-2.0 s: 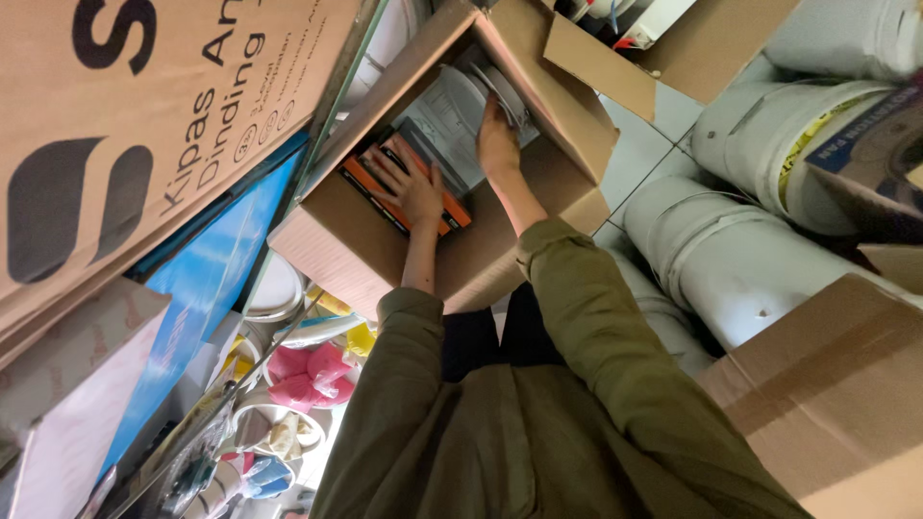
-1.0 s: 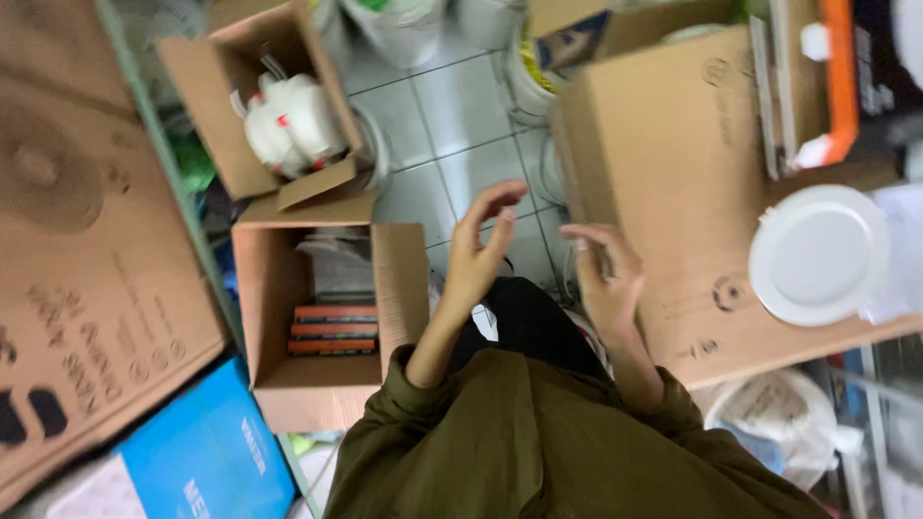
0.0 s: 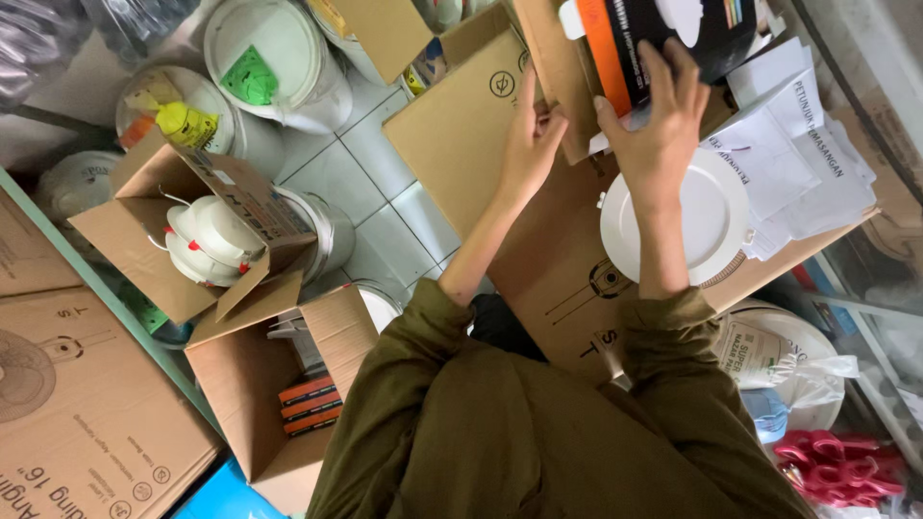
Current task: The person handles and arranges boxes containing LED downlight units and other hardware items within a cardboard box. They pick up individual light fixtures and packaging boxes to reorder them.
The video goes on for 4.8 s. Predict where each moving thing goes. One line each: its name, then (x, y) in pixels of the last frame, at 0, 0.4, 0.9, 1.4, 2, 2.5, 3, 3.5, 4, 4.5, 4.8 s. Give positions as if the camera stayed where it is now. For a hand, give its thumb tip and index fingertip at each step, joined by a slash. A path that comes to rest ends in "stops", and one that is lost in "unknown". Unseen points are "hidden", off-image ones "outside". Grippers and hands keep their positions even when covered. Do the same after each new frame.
black and orange LED downlight box: (663, 36) (479, 163) (388, 341) (395, 315) (347, 302) (302, 309) (290, 331) (240, 330) (259, 325) (214, 348) (207, 353)
left hand: (561, 119)/(529, 64) (370, 240)/(357, 197) (321, 323)/(260, 282) (332, 310)/(304, 294) (279, 303)/(218, 267) (248, 331)/(225, 326) (276, 382)/(271, 352) (334, 402)/(232, 340) (243, 414)/(298, 347) (270, 388)/(277, 361) (270, 422)/(292, 401)
right hand: (603, 106)/(647, 50) (565, 214)/(641, 119) (493, 328)/(494, 286) (551, 310)/(628, 228) (474, 304)/(460, 276) (472, 252)/(454, 231) (482, 254)/(451, 247) (480, 247)/(435, 205) (517, 227)/(459, 210) (501, 272)/(447, 227) (488, 256)/(437, 225)

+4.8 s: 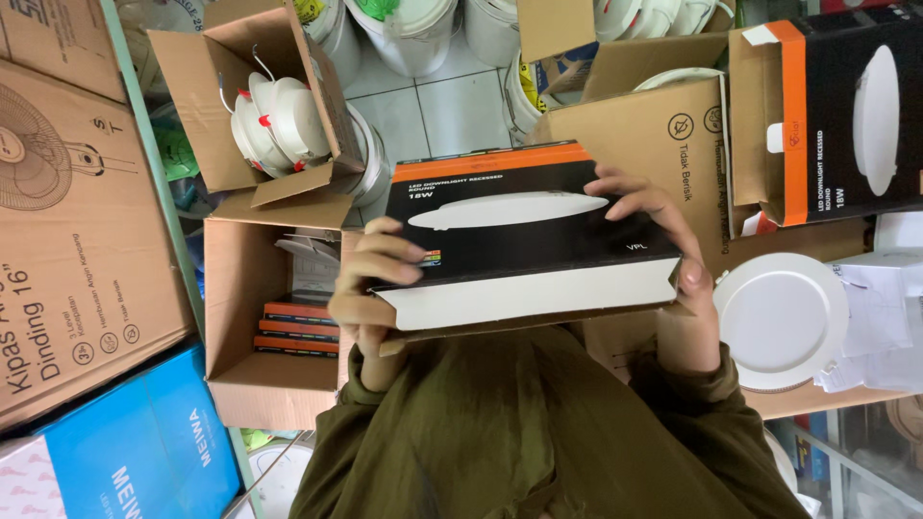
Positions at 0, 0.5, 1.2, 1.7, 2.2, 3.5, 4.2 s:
black and orange LED downlight box: (522, 235) (531, 225) (543, 211) (537, 204) (535, 200) (560, 190) (562, 187)
left hand: (378, 322)/(397, 312) (403, 312)/(448, 294) (408, 315)/(411, 296) (452, 288)/(418, 278) (447, 277)/(414, 252) (423, 281)/(448, 227) (449, 253)/(458, 220)
right hand: (692, 266)/(609, 214) (664, 262)/(646, 234) (669, 285)/(685, 249) (643, 297)/(659, 265) (642, 248)/(678, 204) (683, 249)/(735, 248) (645, 240)/(714, 220)

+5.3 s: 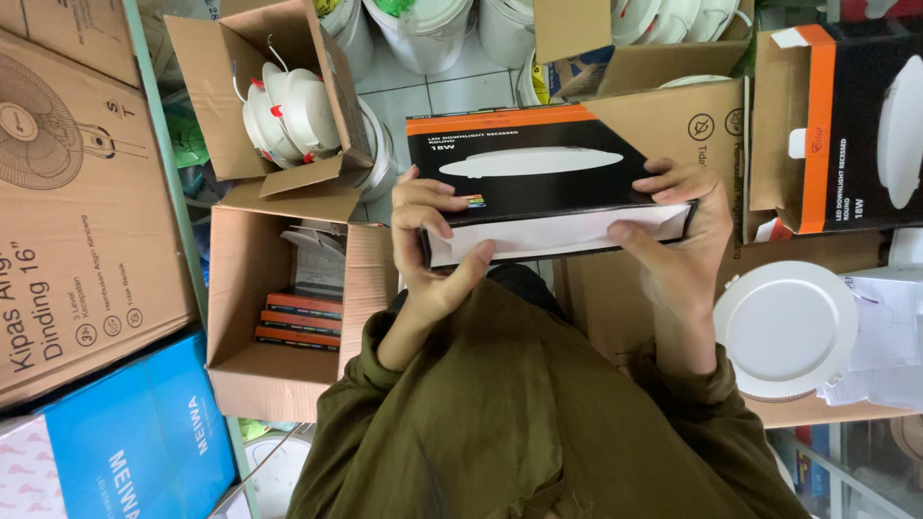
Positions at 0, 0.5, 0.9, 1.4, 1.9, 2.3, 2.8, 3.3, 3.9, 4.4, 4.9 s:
black and orange LED downlight box: (542, 180) (555, 175) (550, 179) (556, 195) (560, 191) (549, 219) (487, 149) (455, 176) (500, 239) (525, 253) (506, 249)
left hand: (486, 244)/(442, 229) (494, 235)/(453, 232) (505, 288)/(442, 211) (465, 258)/(442, 230) (465, 246)/(435, 216) (489, 271)/(466, 237) (471, 245)/(349, 200) (401, 239)/(348, 201) (416, 284)/(395, 234) (424, 337)/(417, 242) (396, 333)/(384, 235)
right hand: (608, 224)/(660, 205) (618, 217)/(676, 213) (604, 264)/(668, 201) (607, 277)/(638, 245) (610, 266)/(666, 227) (618, 273)/(668, 203) (573, 219)/(587, 186) (579, 219)/(582, 191) (646, 221)/(651, 224) (680, 245)/(658, 217) (675, 274)/(630, 166)

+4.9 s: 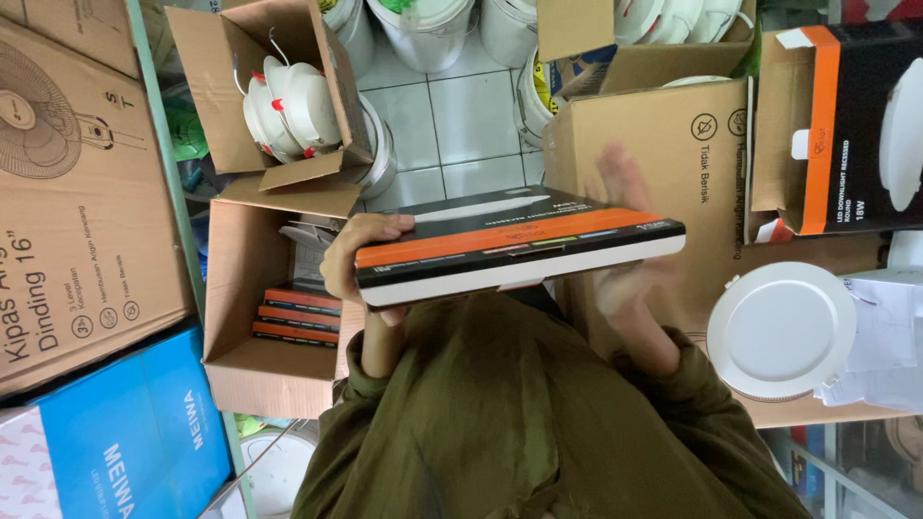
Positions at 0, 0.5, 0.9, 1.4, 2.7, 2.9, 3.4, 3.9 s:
black and orange LED downlight box: (508, 242) (520, 227) (549, 243) (516, 215) (601, 334) (651, 352) (626, 327) (668, 312)
round white LED downlight: (782, 330) (782, 330) (782, 330) (782, 330) (782, 330) (782, 330) (767, 322) (891, 361)
left hand: (397, 326)/(385, 228) (392, 220)/(406, 172) (387, 246)/(358, 207) (442, 258)/(345, 186) (534, 328)/(539, 237) (597, 320)/(602, 248) (603, 272)/(601, 218) (594, 339)/(585, 248)
right hand: (679, 268)/(634, 159) (577, 283)/(625, 221) (631, 261)/(649, 211) (664, 230)/(712, 195) (678, 321)/(700, 245) (775, 286)/(829, 259) (797, 309)/(858, 300) outside

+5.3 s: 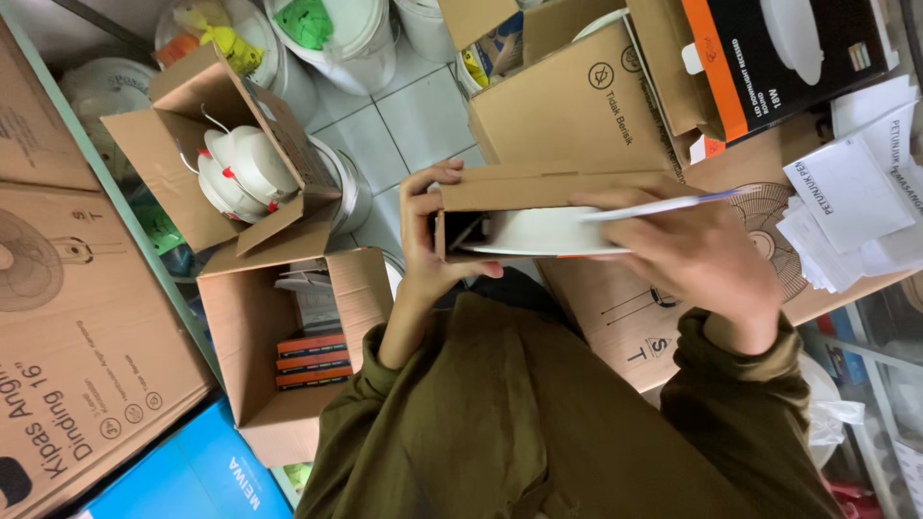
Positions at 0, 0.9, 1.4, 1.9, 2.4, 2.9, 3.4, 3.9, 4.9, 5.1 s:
black and orange LED downlight box: (548, 209) (554, 205) (555, 198) (550, 193) (541, 194) (585, 210) (567, 205) (532, 194) (544, 196) (554, 202)
round white LED downlight: (548, 232) (527, 222) (527, 220) (524, 217) (526, 217) (561, 235) (545, 227) (515, 218) (520, 221) (524, 231)
white folded instruction leaflet: (663, 205) (604, 192) (606, 195) (585, 199) (588, 188) (645, 215) (623, 206) (594, 185) (601, 180) (607, 195)
white folded leaflet with logo: (848, 190) (848, 190) (848, 190) (848, 190) (848, 190) (848, 190) (859, 163) (748, 244) (692, 241) (667, 226)
left hand: (504, 270)/(456, 191) (492, 264)/(444, 185) (494, 260)/(451, 185) (491, 254)/(441, 181) (490, 252)/(444, 179) (517, 258)/(481, 177) (497, 251)/(449, 168) (484, 260)/(426, 182) (512, 269)/(440, 214) (512, 283)/(446, 210)
right hand: (601, 253)/(615, 232) (604, 239)/(596, 213) (635, 230)/(606, 204) (630, 203)/(635, 198) (652, 209)/(661, 199) (798, 143)/(853, 96) (860, 209)/(874, 200) outside (754, 276)/(770, 252) (701, 229)/(709, 209)

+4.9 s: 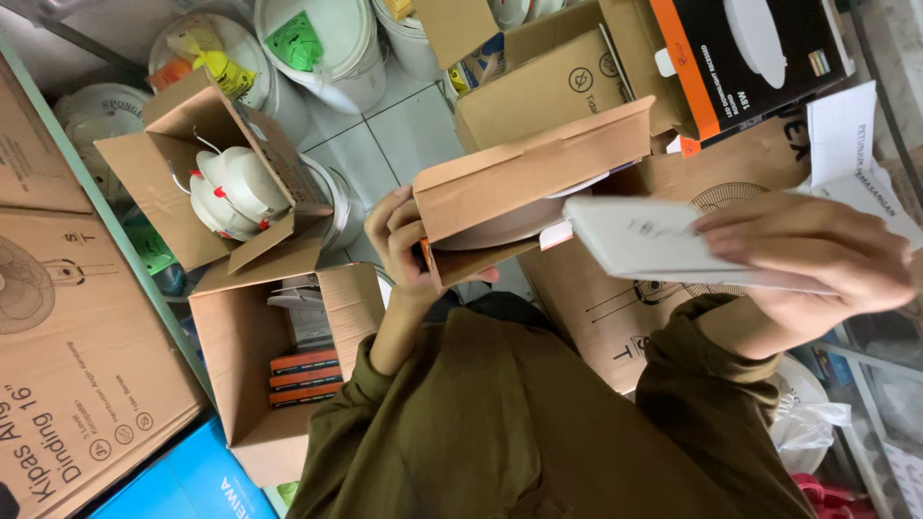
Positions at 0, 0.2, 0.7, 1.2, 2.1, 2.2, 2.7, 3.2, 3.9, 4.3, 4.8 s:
black and orange LED downlight box: (526, 202) (535, 208) (544, 177) (559, 168) (577, 157) (578, 156) (580, 157) (575, 153) (576, 154) (566, 130) (565, 131)
round white LED downlight: (505, 228) (508, 237) (517, 206) (518, 194) (531, 182) (529, 180) (521, 180) (514, 179) (517, 180) (511, 161) (520, 155)
white folded leaflet with logo: (671, 242) (645, 229) (620, 219) (608, 190) (566, 211) (553, 207) (558, 175) (596, 177) (635, 188) (639, 145) (644, 149)
left hand: (498, 274)/(426, 222) (498, 287)/(432, 218) (457, 226)/(436, 183) (457, 208)/(435, 150) (475, 194)/(455, 128) (479, 189)/(454, 128) (473, 196)/(455, 124) (469, 195)/(467, 133) (469, 196)/(479, 155) (474, 157)/(434, 140) (558, 189)/(556, 183)
right hand: (725, 270)/(737, 246) (674, 227)/(679, 208) (647, 212)/(649, 194) (640, 166)/(651, 150) (602, 190)/(589, 179) (601, 193)/(585, 173) (600, 174)/(579, 141) (645, 176)/(630, 156) (669, 184)/(675, 151) (661, 149)/(684, 103) (664, 152)/(697, 111)

